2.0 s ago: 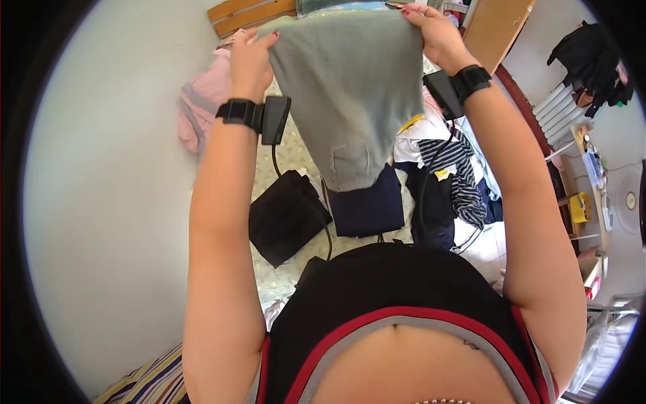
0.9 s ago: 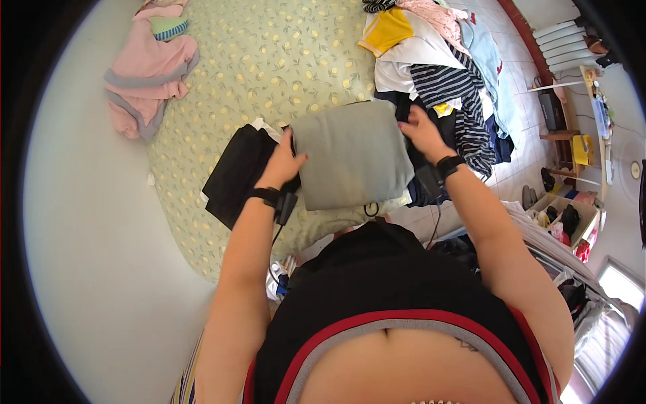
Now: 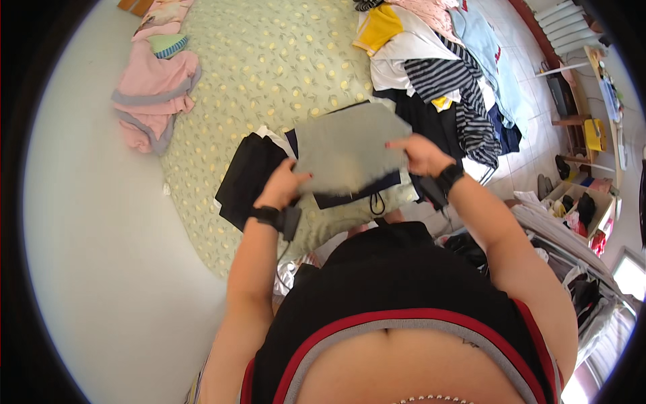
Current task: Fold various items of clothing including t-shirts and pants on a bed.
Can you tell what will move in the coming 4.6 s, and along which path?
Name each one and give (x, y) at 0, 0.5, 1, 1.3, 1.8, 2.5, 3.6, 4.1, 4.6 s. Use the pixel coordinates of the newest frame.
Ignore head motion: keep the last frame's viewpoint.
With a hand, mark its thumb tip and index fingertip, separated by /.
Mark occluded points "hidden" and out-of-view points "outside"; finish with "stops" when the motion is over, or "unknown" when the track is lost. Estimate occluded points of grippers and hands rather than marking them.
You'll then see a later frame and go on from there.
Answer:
gray-green jeans: (351, 148) (350, 125) (349, 155) stops
light blue jeans with red lettering: (485, 53) (485, 53) (485, 53) (490, 40) (524, 78) (531, 120) outside (211, 115) hidden
left hand: (310, 173)/(304, 161) (297, 181)/(302, 168) (319, 168)/(312, 157) (353, 152)/(350, 139) (397, 127)/(392, 117) (456, 118)/(458, 104) unknown
right hand: (388, 143)/(381, 139) (406, 149)/(398, 137) (424, 104)/(431, 90) (471, 58)/(474, 46) (454, 74)/(459, 79) (505, 124)/(492, 117) unknown

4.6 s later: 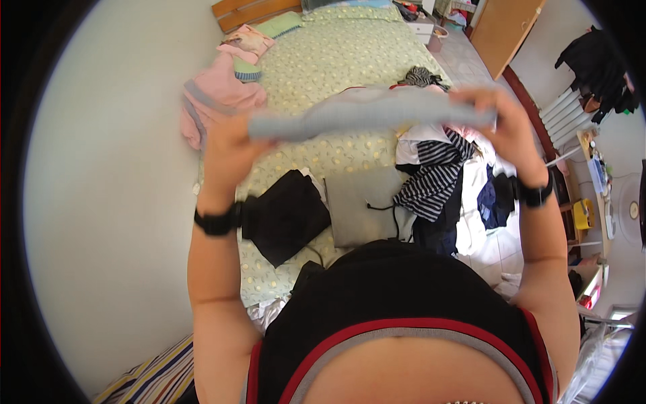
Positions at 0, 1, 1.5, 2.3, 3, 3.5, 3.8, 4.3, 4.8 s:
light blue jeans with red lettering: (363, 109) (362, 190) (384, 192) (411, 194) stops
black and gray striped pants: (434, 180) (434, 180) (434, 180) (442, 171) (453, 156) (415, 65) (396, 35) (448, 43) (400, 36)
left hand: (275, 138)/(281, 128) (335, 221)/(318, 204) (345, 236)/(343, 215) (380, 208)/(378, 198) (441, 148)/(443, 144) (413, 1)/(421, 3) outside (432, 36)/(419, 13) outside
right hand: (467, 123)/(473, 108) (395, 210)/(405, 206) (411, 222)/(417, 208) (466, 162)/(465, 158) (448, 194)/(446, 178) (417, 146)/(419, 125) (436, 84)/(423, 70) outside outside

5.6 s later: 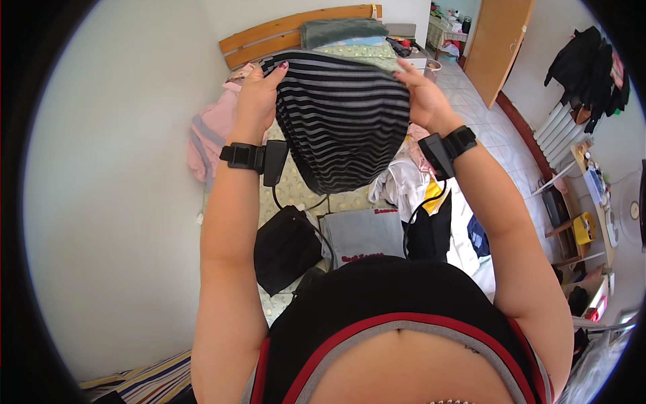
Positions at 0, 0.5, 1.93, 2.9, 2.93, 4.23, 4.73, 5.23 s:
black and gray striped pants: (341, 119) (332, 120) (362, 256) (353, 246) stops
pink polka-dot pants: (419, 149) (419, 149) (419, 149) (429, 146) (429, 146) (417, 195) (387, 180) (393, 150)
left hand: (284, 65)/(288, 62) (262, 71)/(256, 71) (323, 267)/(322, 259) (361, 267)/(370, 251) (360, 268)/(369, 252) (387, 217)/(400, 198) (354, 158)/(357, 146) (307, 187)/(313, 176)
right hand: (398, 72)/(395, 59) (420, 72)/(425, 62) (394, 254)/(401, 240) (438, 171)/(440, 152) (438, 170)/(440, 154) (456, 196)/(442, 182) (439, 154)/(443, 143) (432, 181)/(434, 162)

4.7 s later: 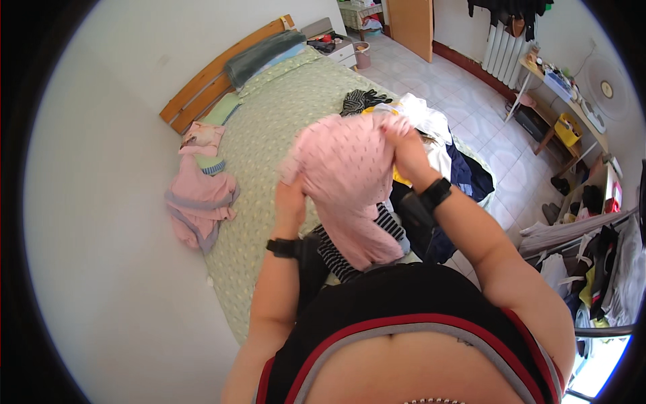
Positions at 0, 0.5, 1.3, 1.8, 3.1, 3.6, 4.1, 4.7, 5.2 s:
pink polka-dot pants: (345, 177) (336, 147) (345, 238) (330, 237) (343, 110) (284, 107) (348, 224) (347, 233) (323, 217)
left hand: (305, 172)/(304, 159) (276, 216)/(277, 204) (353, 247)/(345, 236) (308, 205)/(308, 191) (276, 147)/(270, 126) (214, 146)/(214, 138) (324, 275)/(331, 270) (348, 294)/(348, 290) (286, 246)/(289, 237)
right hand: (380, 130)/(380, 118) (386, 158)/(381, 139) (381, 239)/(378, 225) (321, 198)/(312, 177) outside outside (430, 192)/(414, 188) (369, 209)/(366, 195) (359, 173)/(362, 170)

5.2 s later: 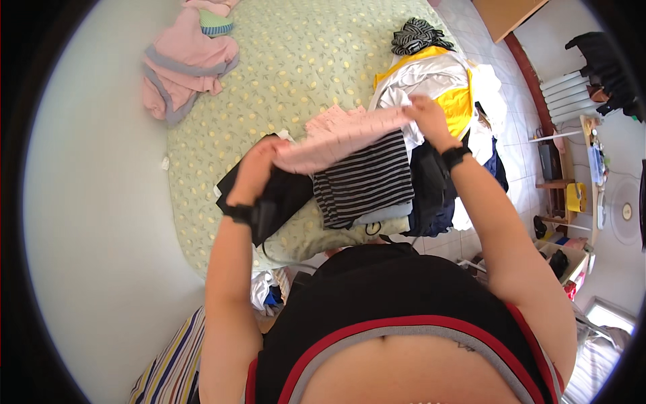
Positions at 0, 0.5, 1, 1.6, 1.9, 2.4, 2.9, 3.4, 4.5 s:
black and gray striped pants: (365, 182) (365, 182) (365, 182) (375, 206) (384, 201) (379, 207) (436, 208) (458, 380) (402, 388)
pink polka-dot pants: (341, 138) (380, 169) (368, 173) (358, 170) (361, 167) (356, 166) (383, 175) (439, 272) (434, 369)
left hand: (280, 155)/(288, 146) (271, 216)/(283, 208) (299, 167)/(301, 162) (319, 183)/(307, 186) (315, 184)/(319, 189) (292, 186)/(297, 189) (308, 149)/(317, 154) (394, 176)/(394, 187) (420, 349)/(419, 333)
right hand: (407, 110)/(409, 108) (471, 173)/(457, 173) (429, 171)/(421, 159) (388, 177)/(395, 179) (389, 177)/(385, 179) (380, 180)/(377, 171) (394, 210)/(407, 194) (412, 311)/(434, 301) (407, 375)/(413, 387)

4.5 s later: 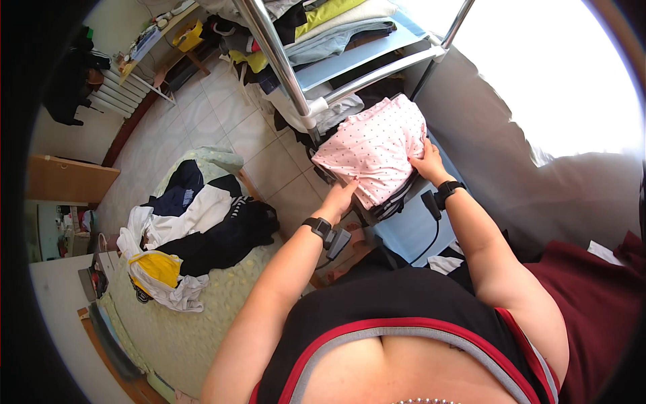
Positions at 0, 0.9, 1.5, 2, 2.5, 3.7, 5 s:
white and yellow shirt: (161, 275) (161, 275) (161, 275) (153, 278) (147, 287) (144, 353) (157, 346)
left hand: (356, 179)/(348, 178) (238, 257)/(233, 245) (192, 292)/(190, 283) (172, 294)/(169, 291) (165, 299)/(165, 299) (149, 390)/(140, 382) (127, 361)/(128, 360)
right hand: (407, 159)/(425, 138) (337, 181)/(333, 151) (203, 245)/(182, 232) (168, 259)/(158, 251) (162, 288)/(152, 289) (106, 313)/(101, 317) (124, 342)/(122, 348)

